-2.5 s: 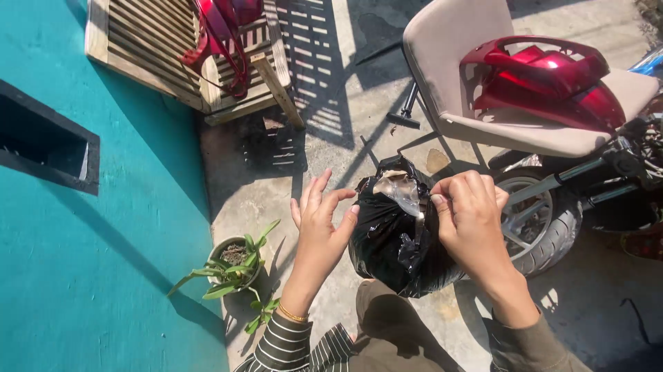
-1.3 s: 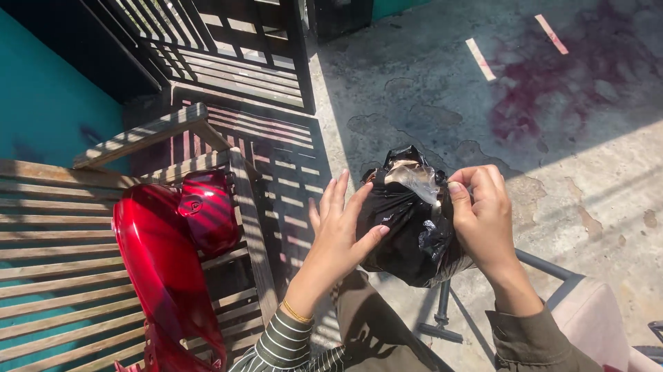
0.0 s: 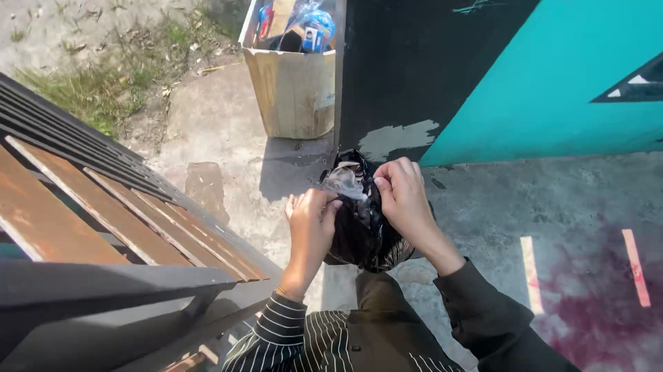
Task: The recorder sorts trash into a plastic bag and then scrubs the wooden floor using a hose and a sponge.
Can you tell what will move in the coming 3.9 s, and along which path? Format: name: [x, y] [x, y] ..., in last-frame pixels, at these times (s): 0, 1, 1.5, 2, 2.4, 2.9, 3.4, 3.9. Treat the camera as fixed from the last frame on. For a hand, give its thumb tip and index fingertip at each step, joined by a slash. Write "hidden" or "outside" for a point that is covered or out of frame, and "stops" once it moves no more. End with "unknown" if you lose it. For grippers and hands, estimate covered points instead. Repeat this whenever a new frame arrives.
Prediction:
black plastic trash bag: [363, 215] outside outside outside outside outside outside hidden
metal gate with wooden slats: [129, 248] [129, 248] [129, 248] [129, 248] [129, 248] [148, 137] [206, 71] [251, 22]
left hand: [340, 212]/[338, 209] outside [261, 45]/[253, 38] [252, 186]/[230, 179] outside outside [250, 255]/[211, 253] [329, 14]/outside
right hand: [378, 178]/[380, 177] [321, 40]/[311, 27] [314, 56]/[302, 40] [261, 157]/[233, 140] outside [223, 362]/[201, 348] [273, 283]/[257, 267] [312, 147]/[305, 138]

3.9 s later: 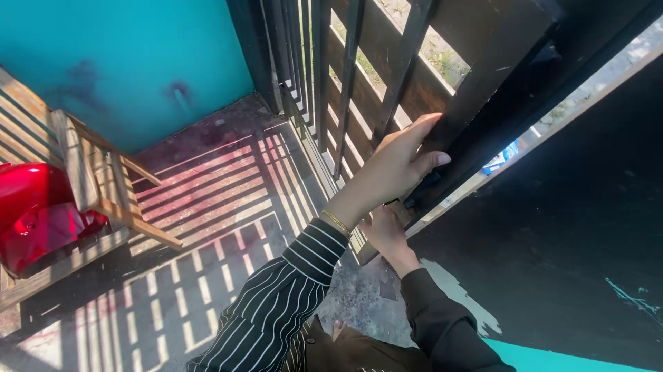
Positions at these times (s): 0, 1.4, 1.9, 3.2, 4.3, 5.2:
metal gate with wooden slats: [445, 93] [453, 134] [460, 139] hidden hidden hidden
left hand: [449, 160]/[450, 115] [545, 113]/[558, 91] [348, 192]/[349, 175] outside outside unknown
right hand: [360, 220]/[366, 208] [431, 177]/[434, 172] [436, 190]/[450, 189] outside outside unknown

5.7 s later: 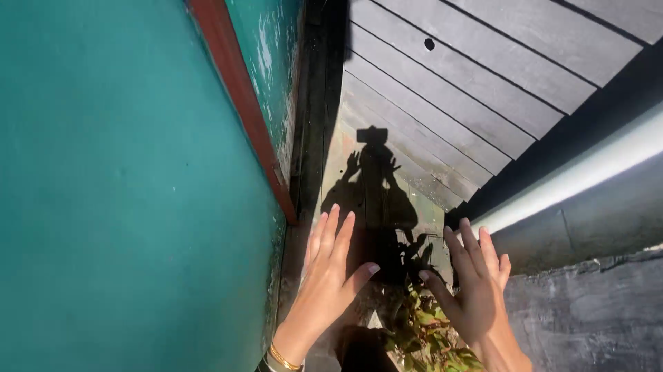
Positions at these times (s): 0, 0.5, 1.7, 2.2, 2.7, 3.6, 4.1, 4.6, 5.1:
left hand: [371, 271]/[351, 219] [332, 20]/[315, 8] outside outside outside outside outside outside outside
right hand: [425, 276]/[448, 230] [359, 39]/[365, 4] unknown

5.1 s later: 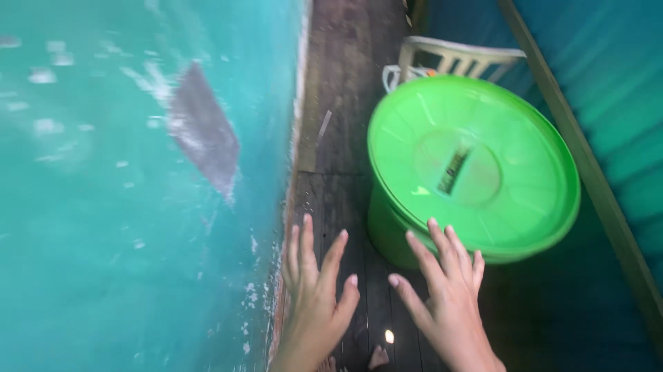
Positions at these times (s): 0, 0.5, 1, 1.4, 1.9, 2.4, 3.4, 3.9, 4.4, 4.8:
left hand: [356, 279]/[344, 232] [330, 354]/[311, 317] outside unknown
right hand: [394, 282]/[411, 237] [355, 323]/[340, 279] outside unknown

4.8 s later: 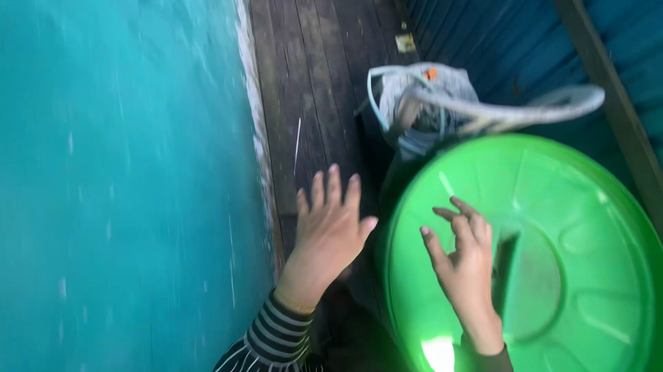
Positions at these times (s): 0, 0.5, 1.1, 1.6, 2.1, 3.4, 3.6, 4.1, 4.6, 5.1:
left hand: [373, 219]/[352, 175] [354, 45]/[326, 15] outside outside outside outside outside outside outside outside
right hand: [426, 234]/[439, 215] [362, 61]/[373, 36] outside outside outside outside outside outside outside outside

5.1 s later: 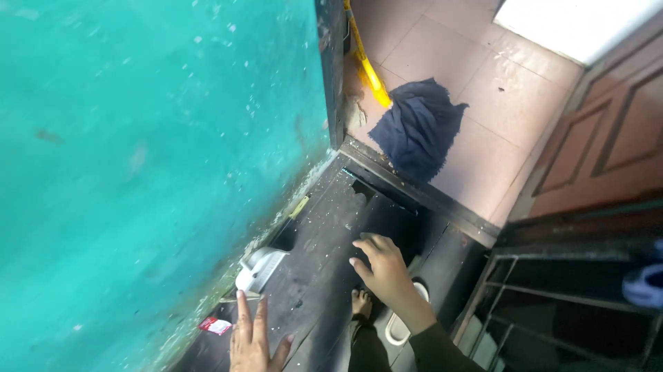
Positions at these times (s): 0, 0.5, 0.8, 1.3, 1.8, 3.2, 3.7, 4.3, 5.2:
left hand: [289, 340]/[259, 296] [287, 340]/[244, 312] outside outside outside outside outside outside outside
right hand: [350, 260]/[354, 244] [314, 277]/[309, 262] outside/[239, 357] outside outside outside outside outside outside

